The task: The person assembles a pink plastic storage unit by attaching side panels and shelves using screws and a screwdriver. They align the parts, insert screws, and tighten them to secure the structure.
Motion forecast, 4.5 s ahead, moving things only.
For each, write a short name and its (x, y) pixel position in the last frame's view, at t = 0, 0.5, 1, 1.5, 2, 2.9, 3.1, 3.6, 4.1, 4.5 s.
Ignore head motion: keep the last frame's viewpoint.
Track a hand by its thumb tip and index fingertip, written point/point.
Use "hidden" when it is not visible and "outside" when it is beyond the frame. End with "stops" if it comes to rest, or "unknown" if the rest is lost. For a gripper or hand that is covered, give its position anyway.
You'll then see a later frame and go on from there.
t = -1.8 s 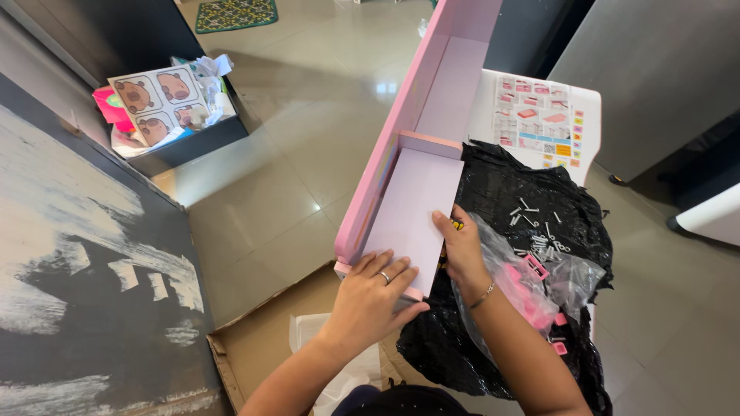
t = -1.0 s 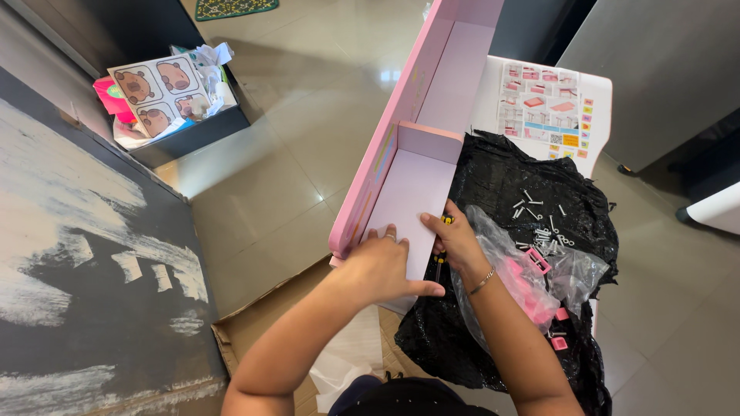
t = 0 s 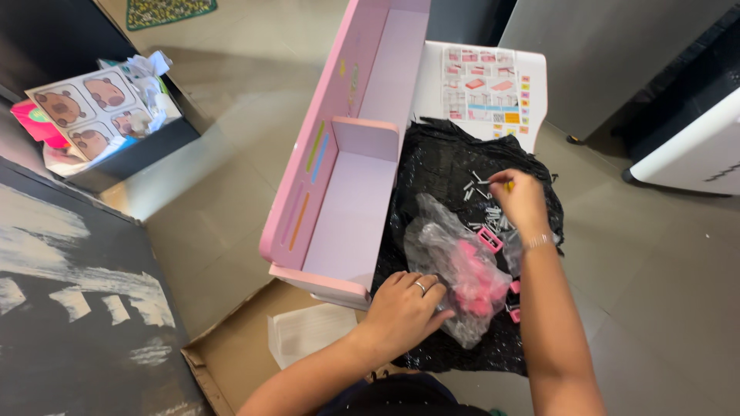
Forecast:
lilac shelf board: (351, 217) (351, 217) (351, 217) (351, 217) (356, 215) (350, 221) (353, 217) (353, 212) (360, 198) (366, 198)
yellow and black screwdriver: (509, 186) (464, 272) outside (376, 393) (380, 345) (373, 334) (376, 327) (384, 307) (387, 309) (384, 304)
silver screw: hidden hidden (355, 381) (329, 363) (330, 322) (321, 326) (321, 325) (320, 323) stops
left hand: (449, 314)/(439, 290) (447, 346)/(441, 324) (353, 404)/(362, 378) (329, 361)/(341, 358) (328, 331)/(328, 329) (322, 331)/(316, 333) (322, 330)/(316, 333) (321, 330)/(314, 334) (320, 329)/(313, 333) (316, 330)/(310, 327)
right hand: (492, 188)/(494, 181) (501, 189)/(503, 181) (365, 388)/(365, 387) (333, 397)/(330, 397) (378, 296)/(370, 295) (362, 286)/(364, 299) (365, 281)/(367, 292) (361, 267)/(362, 279) (374, 265)/(373, 276) (377, 265)/(375, 270)

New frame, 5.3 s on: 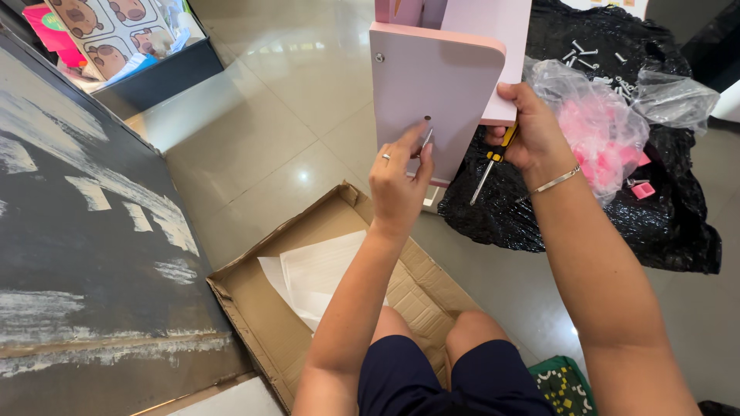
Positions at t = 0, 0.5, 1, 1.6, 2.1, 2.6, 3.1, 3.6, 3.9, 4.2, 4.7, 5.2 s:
lilac shelf board: (495, 25) (485, 29) (489, 39) (498, 122) (485, 35) (481, 13) outside outside outside outside outside outside
yellow and black screwdriver: (495, 155) (493, 157) (494, 160) (490, 162) (493, 160) (486, 163) (524, 96) (532, 59) (537, 35) (542, 35) (533, 51) (513, 87)
left hand: (426, 145)/(421, 125) (427, 142)/(386, 92) (426, 138)/(400, 102) (434, 134)/(409, 104) (444, 127)/(414, 101) (439, 131)/(422, 122) (441, 125)/(431, 109) (438, 124)/(430, 100) (436, 123)/(427, 101) (429, 133)/(421, 111) (440, 163)/(441, 140) (452, 139)/(437, 119)
right hand: (504, 84)/(494, 89) (506, 89)/(493, 96) (507, 92)/(495, 97) (500, 82)/(493, 106) (499, 80)/(491, 94) (494, 94)/(482, 94) (499, 85)/(486, 89) (499, 66)/(485, 77) (507, 26)/(496, 31) (511, 28)/(498, 32) (498, 44)/(491, 44) (479, 85)/(476, 79)

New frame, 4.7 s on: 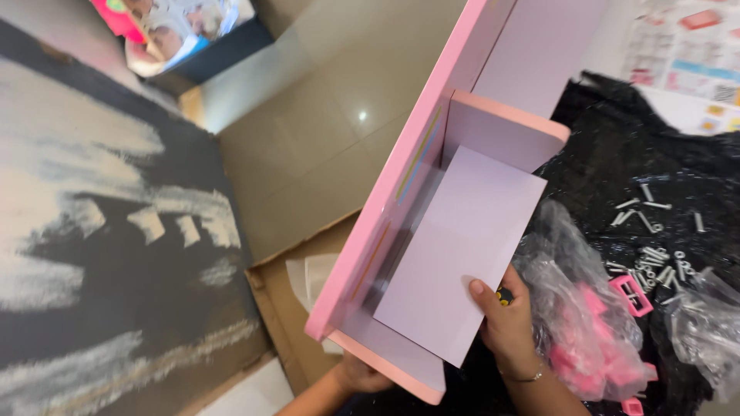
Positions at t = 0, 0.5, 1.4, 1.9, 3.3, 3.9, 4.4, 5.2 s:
lilac shelf board: (462, 252) (459, 236) (468, 251) (461, 260) (453, 262) (455, 256) (452, 256) (459, 268)
yellow and black screwdriver: (504, 297) (485, 307) (495, 325) (476, 383) (513, 302) (529, 277) (530, 275) (505, 318)
left hand: (400, 364)/(405, 345) (414, 347)/(411, 307) (400, 359)/(402, 336) (396, 359)/(392, 343) (392, 369)/(388, 355) (391, 354)/(385, 344) (391, 364)/(386, 351) (392, 367)/(392, 368)
right hand: (472, 282)/(474, 256) (452, 299)/(458, 272) (464, 314)/(466, 287) (457, 338)/(449, 334) (493, 238)/(495, 261) (517, 194)/(505, 199) (508, 193)/(504, 204) (488, 263)/(485, 275)

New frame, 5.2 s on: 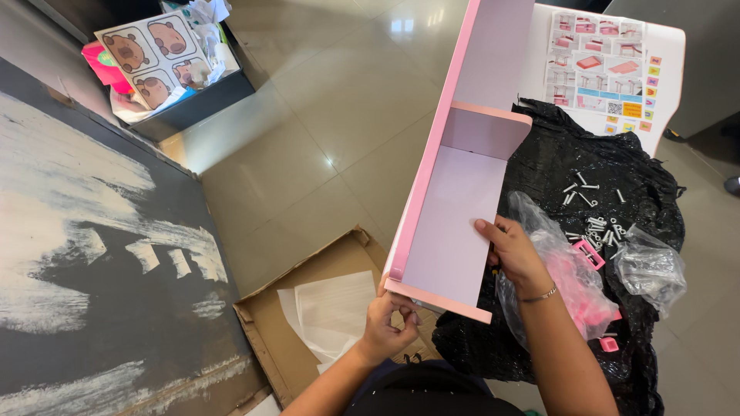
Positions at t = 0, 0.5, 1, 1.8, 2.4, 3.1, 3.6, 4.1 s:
yellow and black screwdriver: (495, 263) (496, 267) (502, 259) (513, 258) (520, 248) (519, 285) (519, 372) (495, 385)
left hand: (410, 311)/(412, 306) (413, 313)/(410, 304) (406, 301)/(402, 291) (410, 303)/(406, 295) (408, 306)/(405, 296) (428, 330)/(425, 325) (419, 322)/(414, 315) (420, 318)/(415, 315)
right hand: (476, 221)/(474, 233) (481, 223)/(474, 236) (488, 231)/(485, 232) (487, 231)/(481, 230) (499, 234)/(495, 221) (495, 287)/(498, 285) (465, 357)/(471, 363) (438, 368)/(446, 370)

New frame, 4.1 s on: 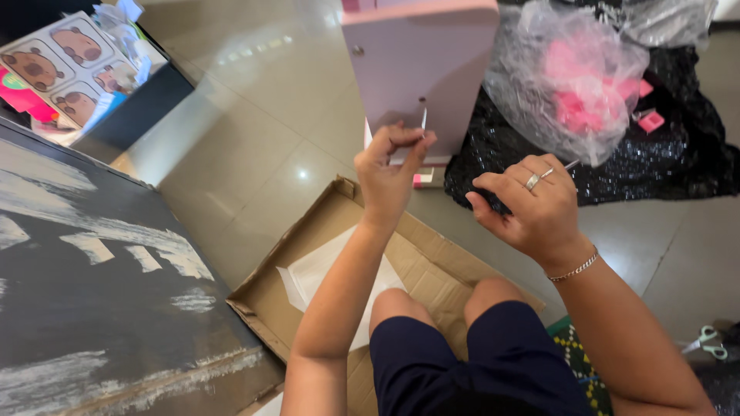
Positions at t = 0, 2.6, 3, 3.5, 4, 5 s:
yellow and black screwdriver: (567, 168) (504, 115) (502, 114) (506, 124) (508, 138) (508, 126)
silver screw: (423, 120) (426, 134) (425, 127) (434, 127) (438, 134) (441, 131)
left hand: (427, 139)/(419, 136) (431, 152)/(418, 154) (429, 143)/(420, 144) (446, 134)/(436, 137) (444, 141)/(434, 142) (446, 148)/(436, 152)
right hand: (471, 191)/(484, 186) (475, 83)/(487, 96) (477, 83)/(488, 95) (465, 77)/(475, 90) (456, 82)/(461, 90) (476, 81)/(479, 89)

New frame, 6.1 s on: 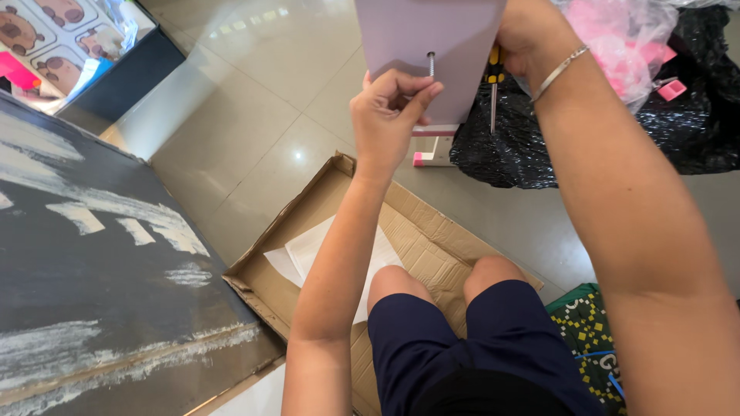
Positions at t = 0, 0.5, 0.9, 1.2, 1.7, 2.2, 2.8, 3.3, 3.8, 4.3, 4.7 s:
silver screw: (431, 66) (432, 63) (436, 60) (431, 60) (435, 50) (433, 62) (440, 58) (444, 57) (447, 54) (440, 61) hidden
left hand: (436, 86)/(427, 92) (436, 85)/(429, 91) (438, 85)/(429, 90) (435, 81)/(426, 85) (440, 58)/(435, 59) (433, 69)/(428, 69) (441, 67)/(433, 70) (452, 70)/(442, 73) (452, 75)/(450, 62) (452, 60)/(440, 75) (440, 71)/(427, 75)
right hand: (463, 2)/(460, 18) outside/(465, 10) (469, 0)/(467, 14) (469, 0)/(469, 14) outside/(467, 4) outside/(466, 4) (471, 7)/(471, 11) (468, 12)/(471, 14) (468, 10)/(466, 11) stops

